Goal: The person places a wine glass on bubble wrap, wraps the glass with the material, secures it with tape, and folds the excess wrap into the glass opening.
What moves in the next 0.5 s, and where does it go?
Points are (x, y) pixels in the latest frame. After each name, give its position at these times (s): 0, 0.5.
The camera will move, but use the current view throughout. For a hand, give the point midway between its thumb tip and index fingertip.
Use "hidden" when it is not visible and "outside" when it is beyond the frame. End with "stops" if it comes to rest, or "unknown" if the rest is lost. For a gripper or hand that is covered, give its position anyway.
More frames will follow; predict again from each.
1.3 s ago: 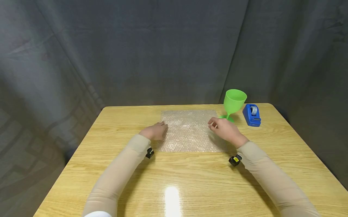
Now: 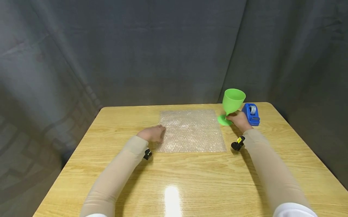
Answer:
green plastic wine glass: (231, 106) (238, 103)
right hand: (230, 116) (236, 112)

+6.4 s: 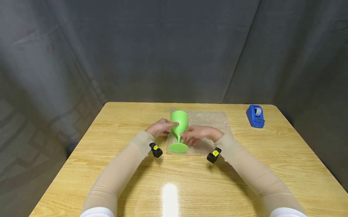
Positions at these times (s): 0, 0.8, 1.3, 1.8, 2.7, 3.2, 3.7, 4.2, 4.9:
green plastic wine glass: (179, 128) (179, 128) (182, 128) (185, 129) (186, 129) (186, 129) (187, 128) (190, 129) (192, 128)
left hand: (179, 128) (179, 127) (183, 126) (184, 122) (184, 122) (180, 123) (181, 122) (185, 121) (188, 120)
right hand: (184, 138) (183, 121) (189, 122) (193, 123) (189, 120) (190, 120) (191, 121) (197, 122) (199, 123)

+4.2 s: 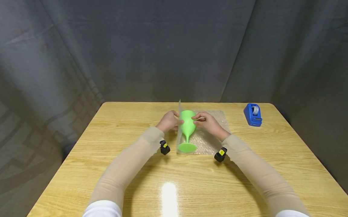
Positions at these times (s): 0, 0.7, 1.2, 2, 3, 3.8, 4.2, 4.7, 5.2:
green plastic wine glass: (188, 128) (190, 128) (191, 128) (191, 128) (194, 128) stops
left hand: (183, 120) (186, 119) (186, 119) (185, 119) (190, 118) (193, 118) (193, 118) (193, 120) (193, 122)
right hand: (195, 121) (197, 122) (193, 121) (194, 121) (201, 123) (204, 118) stops

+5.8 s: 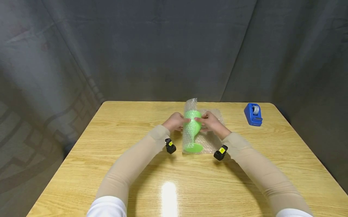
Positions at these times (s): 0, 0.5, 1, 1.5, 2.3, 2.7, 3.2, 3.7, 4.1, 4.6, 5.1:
green plastic wine glass: (193, 128) (187, 128) (188, 128) (190, 128) (190, 128) (190, 128) (190, 128) (190, 128) (190, 128) (189, 128) (186, 128)
clear bubble wrap sheet: (198, 130) (194, 130) (194, 130) (195, 130) (195, 130) (195, 130) (195, 130) (195, 130) (195, 130) (194, 130) (191, 130)

